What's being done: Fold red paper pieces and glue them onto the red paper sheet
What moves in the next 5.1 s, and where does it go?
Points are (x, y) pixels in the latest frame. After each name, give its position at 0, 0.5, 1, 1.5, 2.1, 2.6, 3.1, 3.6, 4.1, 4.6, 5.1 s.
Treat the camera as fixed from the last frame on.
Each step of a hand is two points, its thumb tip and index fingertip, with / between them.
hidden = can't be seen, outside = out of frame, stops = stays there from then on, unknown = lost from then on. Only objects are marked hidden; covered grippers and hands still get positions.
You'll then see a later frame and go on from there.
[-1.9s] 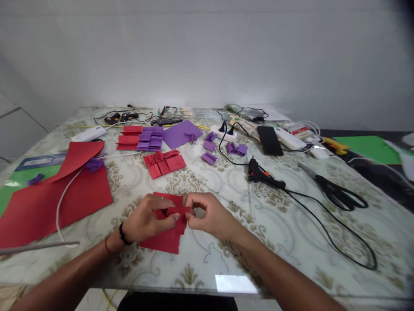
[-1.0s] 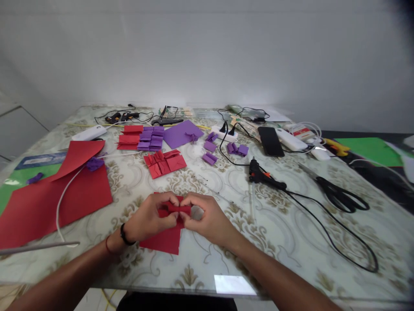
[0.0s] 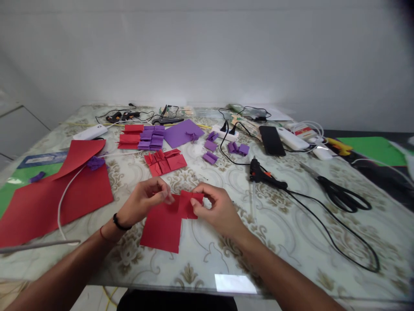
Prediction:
small folded red paper piece: (190, 205) (180, 197) (180, 199) (174, 193) (183, 199) (184, 199) (186, 195) (181, 196) (181, 197) (182, 195) (184, 193)
left hand: (172, 195)/(169, 196) (179, 202)/(181, 206) (181, 209)/(185, 209) (177, 202)/(179, 205) (180, 212)/(183, 210) (176, 212)/(177, 212) (174, 198)/(174, 188) (169, 193)/(174, 193) (175, 197)/(173, 188) (177, 200)/(181, 193) (176, 202)/(181, 192)
right hand: (193, 202)/(194, 203) (183, 206)/(185, 208) (184, 211)/(184, 210) (187, 206)/(190, 206) (182, 209)/(176, 206) (183, 211)/(178, 207) (187, 202)/(181, 198) (191, 199)/(184, 192) (185, 198)/(186, 187) (193, 196)/(186, 196) (189, 195)/(185, 191)

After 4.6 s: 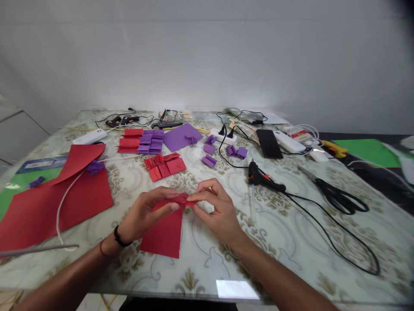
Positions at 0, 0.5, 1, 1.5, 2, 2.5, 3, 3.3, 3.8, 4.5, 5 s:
small folded red paper piece: (182, 200) (184, 197) (184, 197) (184, 199) (182, 201) (183, 201) (185, 200) (186, 206) (186, 205) (183, 209) (180, 211)
left hand: (177, 204)/(181, 197) (176, 207)/(181, 196) (173, 206)/(178, 201) (172, 205)/(168, 207) (167, 198)/(164, 197) (170, 206)/(166, 208) (173, 205)/(177, 197) (170, 208)/(180, 204) (171, 204)/(172, 206) (173, 209)/(181, 210) (176, 216)/(175, 219)
right hand: (193, 200)/(186, 201) (189, 199)/(184, 196) (187, 201)/(189, 200) (187, 202)/(190, 202) (186, 201)/(191, 205) (187, 205)/(193, 205) (191, 203)/(195, 199) (194, 203)/(194, 203) (196, 206)/(194, 212) (189, 210)/(184, 211) (185, 212)/(187, 212)

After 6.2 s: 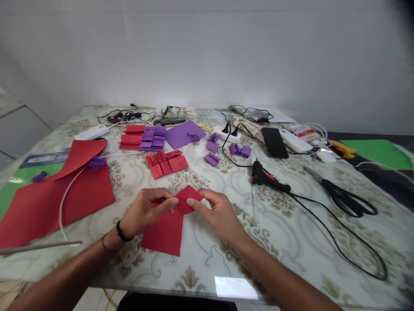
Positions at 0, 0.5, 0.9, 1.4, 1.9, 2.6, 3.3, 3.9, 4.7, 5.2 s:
small folded red paper piece: (187, 200) (186, 199) (188, 196) (183, 195) (180, 198) (178, 203) stops
left hand: (178, 200)/(176, 211) (175, 199)/(171, 208) (172, 192)/(179, 194) (177, 198)/(174, 187) (175, 193)/(171, 185) (174, 195)/(176, 194) (174, 202)/(178, 192) (176, 203)/(176, 203) (176, 205)/(176, 203) (175, 207)/(175, 207)
right hand: (187, 198)/(190, 207) (189, 197)/(191, 208) (194, 197)/(193, 195) (200, 191)/(191, 183) (190, 198)/(181, 200) (188, 199)/(184, 200) (186, 208)/(179, 200) (188, 207)/(183, 204) (188, 202)/(185, 200) (189, 205)/(184, 204)

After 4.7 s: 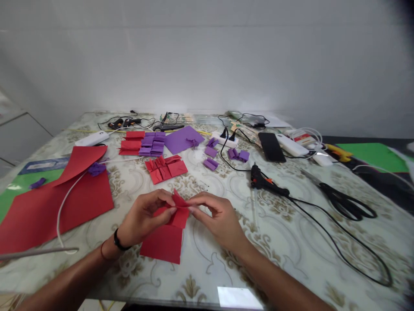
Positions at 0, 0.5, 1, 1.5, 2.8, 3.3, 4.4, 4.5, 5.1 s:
small folded red paper piece: (180, 208) (178, 207) (179, 207) (179, 210) (179, 210) (181, 214) stops
left hand: (175, 210)/(175, 209) (174, 212)/(175, 213) (177, 215)/(175, 217) (173, 208)/(170, 208) (178, 214)/(178, 214) (175, 211)/(172, 213) (182, 214)/(181, 209) (183, 213)/(181, 215) (180, 211)/(175, 218)
right hand: (187, 207)/(184, 205) (189, 211)/(184, 209) (191, 211)/(186, 213) (192, 211)/(189, 211) (185, 215)/(189, 225) (186, 214)/(196, 226) (185, 211)/(186, 219) (185, 211)/(186, 218) (184, 211)/(193, 221)

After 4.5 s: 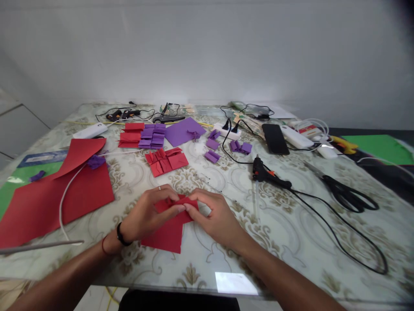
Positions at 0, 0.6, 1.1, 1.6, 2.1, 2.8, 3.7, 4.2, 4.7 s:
small folded red paper piece: (183, 209) (182, 206) (181, 205) (178, 205) (182, 207) (181, 200) (185, 196) (180, 198) (185, 196)
left hand: (184, 206)/(181, 207) (180, 204)/(176, 211) (179, 200)/(173, 211) (175, 195)/(167, 208) (187, 213)/(182, 216) (177, 199)/(172, 216) (175, 195)/(175, 194) (176, 198)/(175, 200) (181, 206)/(181, 212)
right hand: (186, 203)/(187, 211) (185, 203)/(194, 214) (186, 201)/(189, 208) (182, 215)/(177, 205) (183, 205)/(184, 196) (188, 199)/(191, 209) (194, 194)/(189, 193) (190, 195)/(190, 196) (187, 201)/(189, 203)

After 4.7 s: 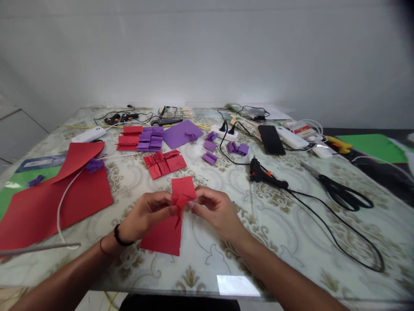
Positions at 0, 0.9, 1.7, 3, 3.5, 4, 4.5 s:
small folded red paper piece: (182, 198) (188, 202) (179, 205) (176, 197) (178, 200) (181, 204) (181, 209)
left hand: (179, 208)/(179, 214) (182, 214)/(178, 207) (174, 212)/(177, 207) (173, 204)/(173, 207) (177, 207)/(177, 212) (175, 214)/(178, 216) (170, 220)/(178, 216)
right hand: (185, 203)/(187, 205) (188, 213)/(189, 208) (185, 209)/(191, 184) (184, 203)/(188, 209) (181, 210)/(182, 213) (182, 212)/(182, 211) (187, 221)/(184, 217)

